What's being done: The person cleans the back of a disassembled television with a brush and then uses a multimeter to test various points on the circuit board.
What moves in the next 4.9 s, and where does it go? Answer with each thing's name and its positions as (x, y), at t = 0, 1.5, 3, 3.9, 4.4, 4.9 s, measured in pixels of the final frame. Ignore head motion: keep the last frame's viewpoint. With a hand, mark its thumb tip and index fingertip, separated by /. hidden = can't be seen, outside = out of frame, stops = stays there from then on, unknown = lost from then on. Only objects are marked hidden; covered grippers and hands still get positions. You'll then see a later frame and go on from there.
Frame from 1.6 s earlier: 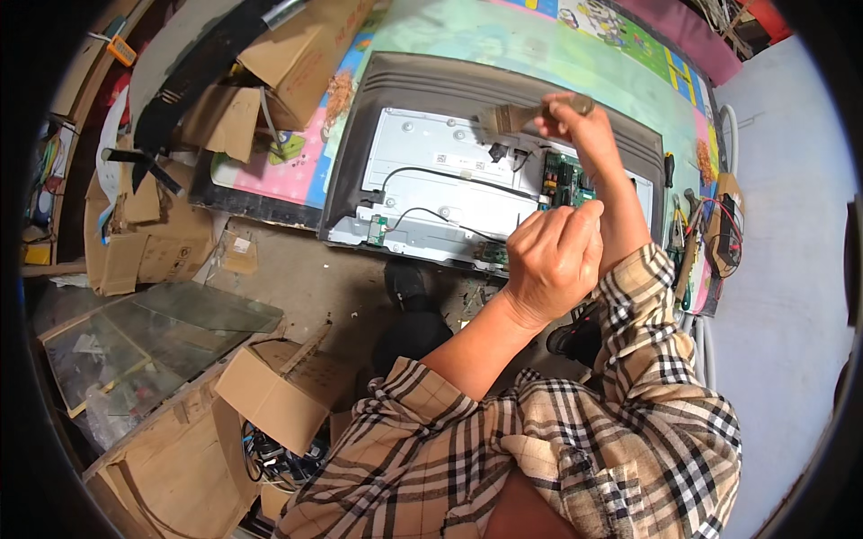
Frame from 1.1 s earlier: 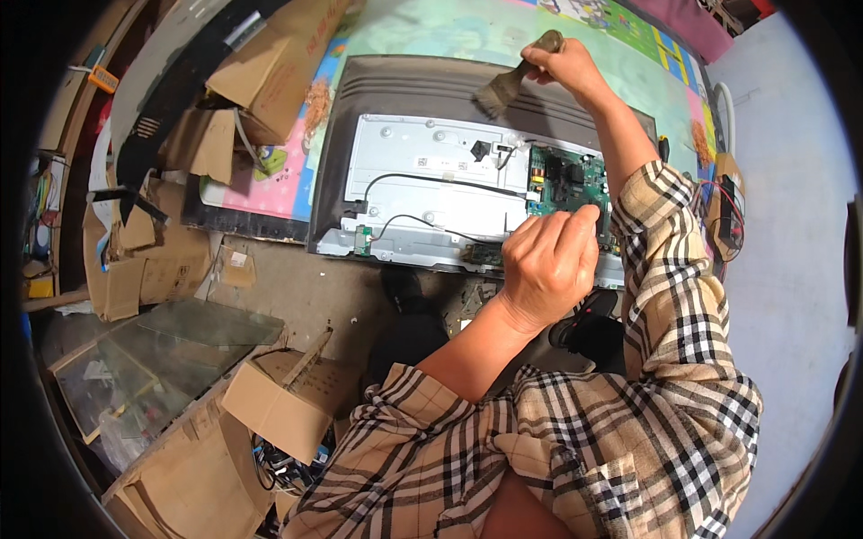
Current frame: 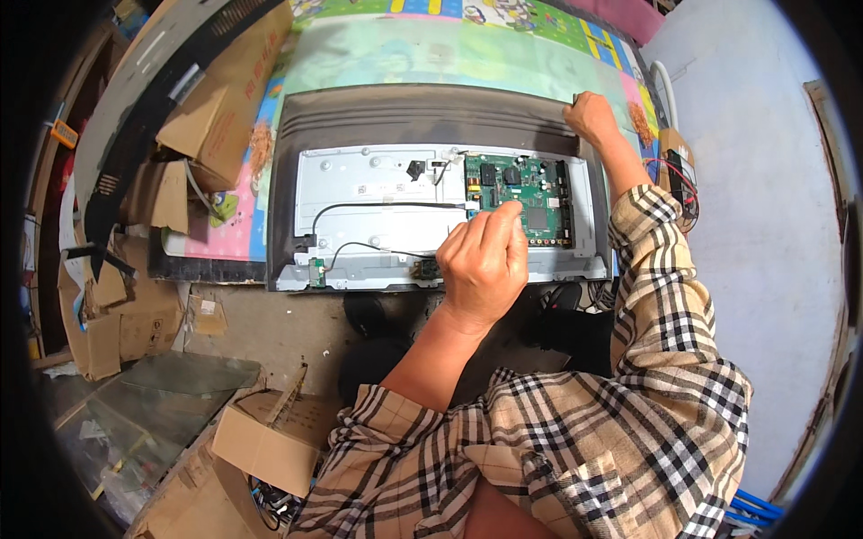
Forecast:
wooden-handled paint brush: (572, 116) (263, 167) hidden (374, 186) (508, 327) (499, 411)
left hand: (513, 221)/(516, 207) (286, 250)/(253, 238) (256, 239)/(253, 216) (217, 254)/(216, 233) (214, 250)/(212, 230) (233, 255)/(233, 236)
right hand: (567, 105)/(577, 108) (265, 173)/(271, 163) (296, 284)/(292, 279) (381, 198)/(378, 183) (506, 326)/(503, 320) (504, 402)/(501, 397)

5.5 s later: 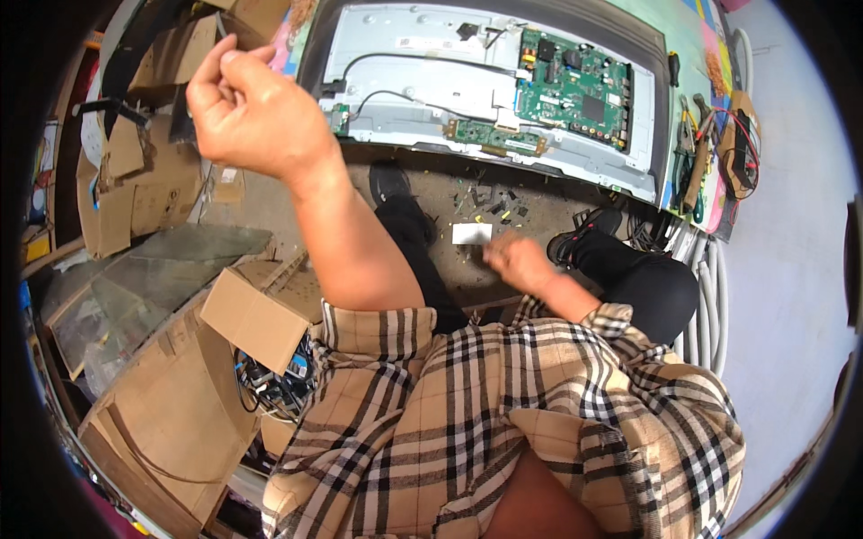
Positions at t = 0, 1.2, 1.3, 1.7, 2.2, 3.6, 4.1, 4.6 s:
wooden-handled paint brush: (481, 252) (574, 104) (570, 73) (539, 8) (607, 7) (663, 88) (652, 157) (614, 93)
left hand: (253, 41)/(256, 25) (285, 29)/(291, 14) (285, 30)/(292, 16) (287, 28)/(292, 14) (287, 24)/(296, 11) outside outside (327, 1)/outside
right hand: (492, 257)/(495, 250) (596, 83)/(589, 83) (597, 60)/(587, 60) outside outside (685, 74)/(676, 77) (684, 138)/(670, 143) (648, 71)/(637, 75)

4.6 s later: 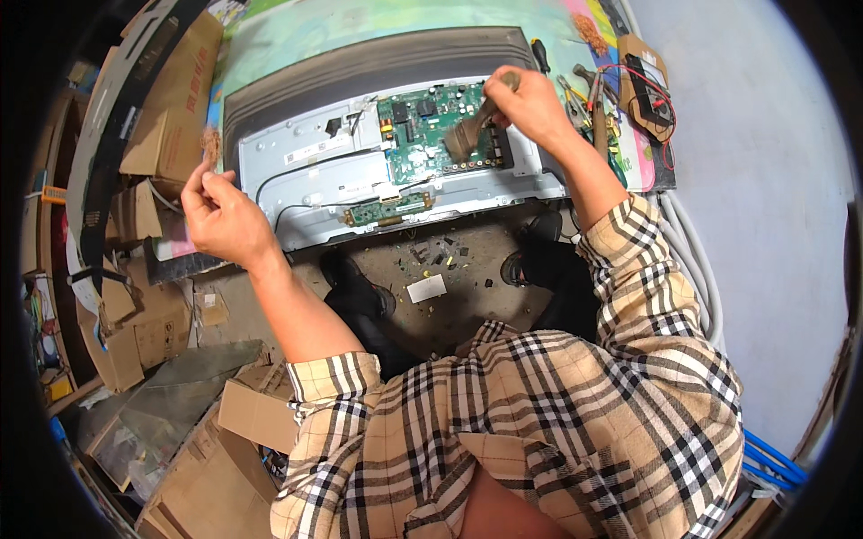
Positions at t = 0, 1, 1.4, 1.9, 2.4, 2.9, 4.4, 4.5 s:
wooden-handled paint brush: (481, 119) (375, 115) (293, 100) (314, 103) (240, 115) (201, 162) (241, 290) (251, 257)
left hand: (210, 173)/(209, 162) (172, 231)/(171, 217) (166, 235)/(167, 221) (144, 279)/(140, 266) (143, 311)/(138, 299) (144, 327)/(139, 319) (142, 355)/(134, 352) (141, 357)/(134, 354)
right hand: (499, 80)/(497, 88) (359, 98)/(371, 104) (275, 84)/(291, 84) (269, 81)/(284, 72) (199, 120)/(215, 104) (186, 169)/(196, 158) (263, 303)/(250, 294) (270, 286)/(258, 276)

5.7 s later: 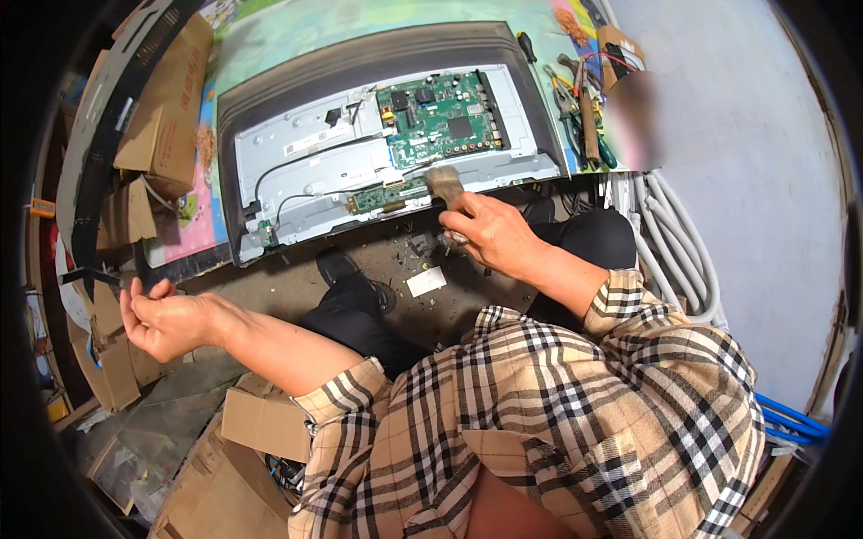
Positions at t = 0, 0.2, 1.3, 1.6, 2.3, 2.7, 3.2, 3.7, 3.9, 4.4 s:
wooden-handled paint brush: (450, 199) (472, 225) (538, 211) (515, 190) (299, 265) (142, 509) hidden hidden hidden hidden
left hand: (135, 296)/(128, 290) (137, 284)/(130, 276) (159, 223)/(157, 212) (324, 223)/(319, 213) (345, 263)/(318, 243) (147, 507)/(131, 510) unknown
right hand: (454, 238)/(446, 224) (483, 237)/(479, 225) (557, 212)/(553, 203) (501, 207)/(501, 196) (362, 287)/(339, 290) (355, 257)/(328, 251) (388, 238)/(377, 233) (404, 227)/(398, 221) (397, 228)/(392, 226) (386, 247)/(380, 240)

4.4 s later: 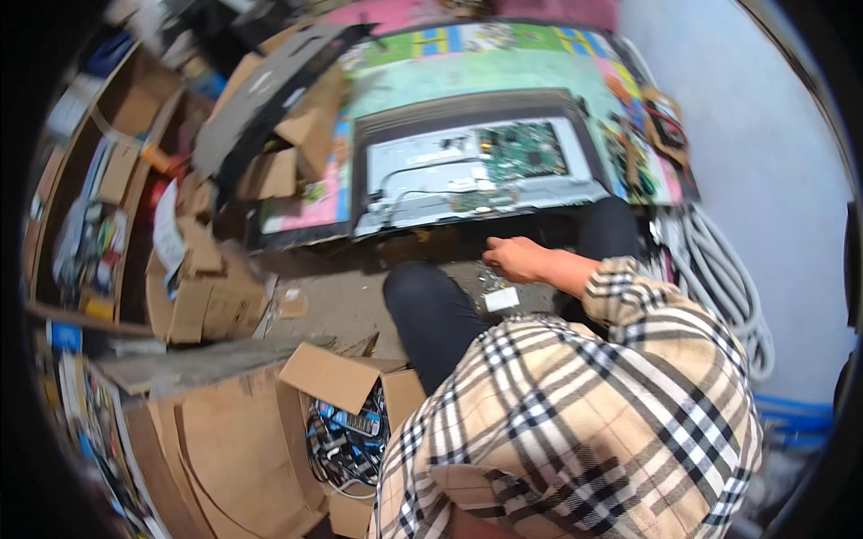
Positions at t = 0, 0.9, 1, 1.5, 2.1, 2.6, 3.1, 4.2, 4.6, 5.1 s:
right hand: (499, 271)/(494, 265) (524, 165)/(517, 139) (515, 161)/(506, 142) (509, 141)/(504, 122) (565, 141)/(563, 134) (558, 147)/(554, 140) (543, 167)/(541, 163) (520, 189)/(516, 183) (510, 202)/(502, 192) (510, 191)/(499, 175)

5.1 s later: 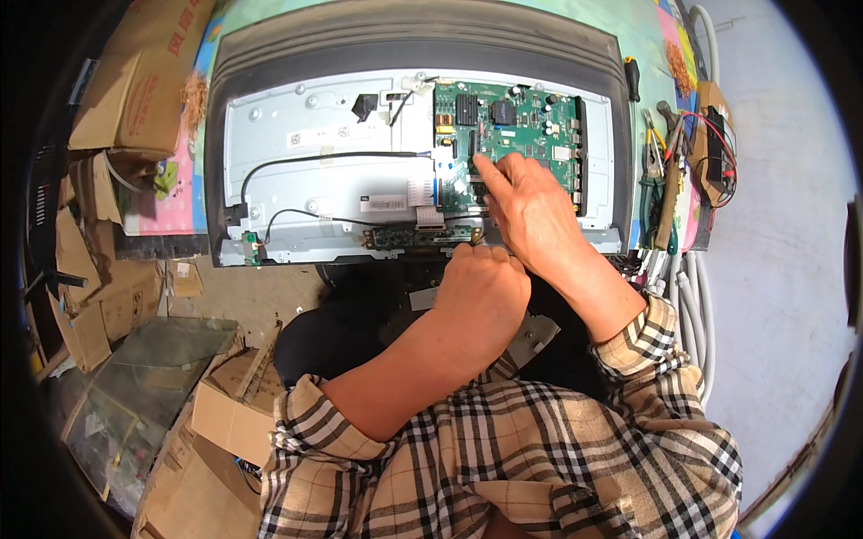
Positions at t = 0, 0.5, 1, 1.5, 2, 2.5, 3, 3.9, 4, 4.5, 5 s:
left hand: (504, 287)/(501, 281) (511, 290)/(497, 279) (507, 288)/(495, 271) (508, 285)/(494, 268) (511, 280)/(495, 264) (499, 262)/(482, 249) (490, 250)/(475, 237) (504, 232)/(497, 224) (506, 224)/(498, 216) (519, 213)/(509, 206) (521, 206)/(513, 199)
right hand: (499, 198)/(484, 160) (503, 195)/(479, 147) (501, 200)/(481, 150) (540, 183)/(531, 140) (581, 168)/(579, 134) (590, 160)/(576, 152) (583, 150)/(569, 146) (536, 115)/(532, 126) (536, 114)/(530, 121) (530, 128)/(520, 133) (546, 135)/(539, 137)

